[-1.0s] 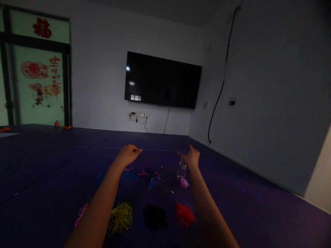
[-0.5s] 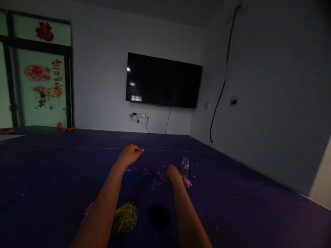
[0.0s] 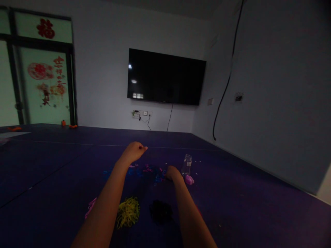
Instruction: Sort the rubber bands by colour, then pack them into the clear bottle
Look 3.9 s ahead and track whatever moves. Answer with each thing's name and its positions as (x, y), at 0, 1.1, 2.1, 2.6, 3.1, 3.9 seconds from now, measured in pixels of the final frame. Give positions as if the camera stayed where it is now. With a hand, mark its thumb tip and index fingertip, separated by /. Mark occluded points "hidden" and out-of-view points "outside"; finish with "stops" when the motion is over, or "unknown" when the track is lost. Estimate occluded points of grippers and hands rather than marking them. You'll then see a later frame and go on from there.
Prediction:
small bunch of pink rubber bands: (162, 172) (162, 170) (148, 151) (148, 152) stops
left hand: (147, 147)/(144, 155) (149, 150)/(145, 157) (150, 151)/(146, 158) (150, 152)/(146, 159) (151, 153)/(146, 160) (152, 155)/(146, 162)

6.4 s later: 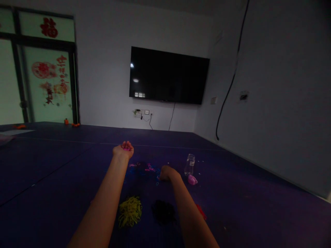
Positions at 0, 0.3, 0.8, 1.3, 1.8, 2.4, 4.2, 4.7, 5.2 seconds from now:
small bunch of pink rubber bands: (127, 148) (133, 150) (145, 156) (109, 163) (91, 198) hidden hidden hidden hidden
small bunch of pink rubber bands: (149, 168) (149, 168) (149, 168) (149, 168) (149, 168) (149, 168) (149, 168) (149, 168) (144, 160)
left hand: (121, 148)/(123, 142) (126, 151)/(129, 146) (138, 154)/(144, 149) (110, 158)/(113, 154) (94, 176)/(102, 178) (118, 127)/(129, 129) (136, 135)/(137, 139) (138, 139)/(138, 142) (142, 149)/(146, 150)
right hand: (160, 183)/(161, 180) (161, 173)/(161, 175) (148, 156)/(146, 156) (165, 137)/(163, 140) (168, 137)/(167, 141) (166, 146)/(164, 149) (162, 171)/(162, 173) (162, 171)/(160, 174) (147, 160)/(143, 163)

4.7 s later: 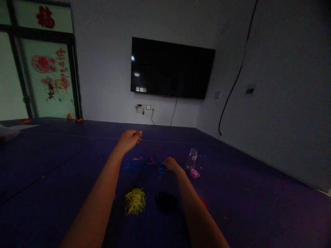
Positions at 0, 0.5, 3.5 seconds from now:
small bunch of pink rubber bands: (152, 162) (148, 154) (129, 144)
left hand: (141, 133)/(141, 137) (145, 144)/(149, 145) (125, 144)/(128, 136)
right hand: (165, 165)/(163, 168) (150, 155)/(146, 157) (152, 164)/(149, 160)

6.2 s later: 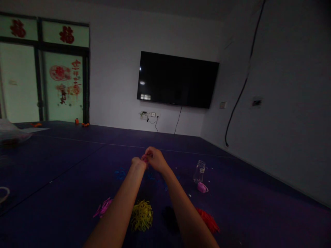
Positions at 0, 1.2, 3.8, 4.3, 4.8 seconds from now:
small bunch of pink rubber bands: (145, 159) (126, 150) hidden (129, 158) (122, 169)
left hand: (137, 152)/(141, 153) (119, 151)/(121, 143) unknown
right hand: (148, 157)/(144, 156) (140, 171)/(140, 171) (141, 171)/(143, 168) (137, 156)/(136, 158) (160, 180)/(155, 183)

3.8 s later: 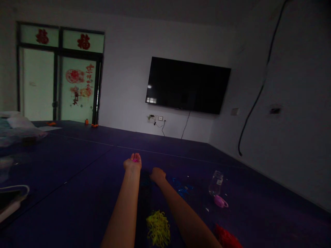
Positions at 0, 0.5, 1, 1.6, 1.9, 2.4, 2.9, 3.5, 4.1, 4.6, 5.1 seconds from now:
small bunch of pink rubber bands: hidden (139, 163) (134, 174) (122, 198) (117, 205) hidden hidden hidden hidden hidden hidden
right hand: (151, 177)/(152, 174) (147, 161)/(146, 163) (175, 191)/(170, 193) (230, 216)/(223, 215) (228, 217)/(222, 215) (228, 218)/(222, 215) (228, 218)/(222, 216) (228, 217)/(222, 217) (218, 207)/(211, 204) (184, 189)/(179, 188) (181, 189)/(179, 189)

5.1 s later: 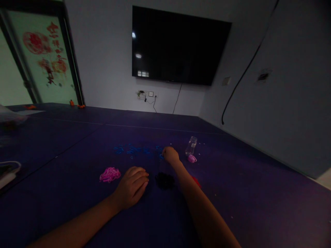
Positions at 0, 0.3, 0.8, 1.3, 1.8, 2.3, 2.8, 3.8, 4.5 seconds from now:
single pink rubber band: hidden hidden hidden (161, 151) (163, 147) (164, 145) (163, 144) (127, 158) (109, 167)
left hand: (146, 184)/(152, 182) (146, 183)/(151, 182) (146, 183)/(151, 182) (146, 183)/(151, 182) (146, 183)/(151, 182) (146, 183)/(151, 182) (146, 183)/(151, 182) (121, 164)/(127, 163) (108, 164)/(111, 169)
right hand: (164, 153)/(163, 154) (166, 152)/(162, 150) (164, 154)/(162, 154) (163, 151)/(161, 151) (163, 149)/(162, 147) (163, 146)/(162, 144) (162, 144)/(162, 144) (143, 159)/(140, 161) (169, 153)/(165, 154)

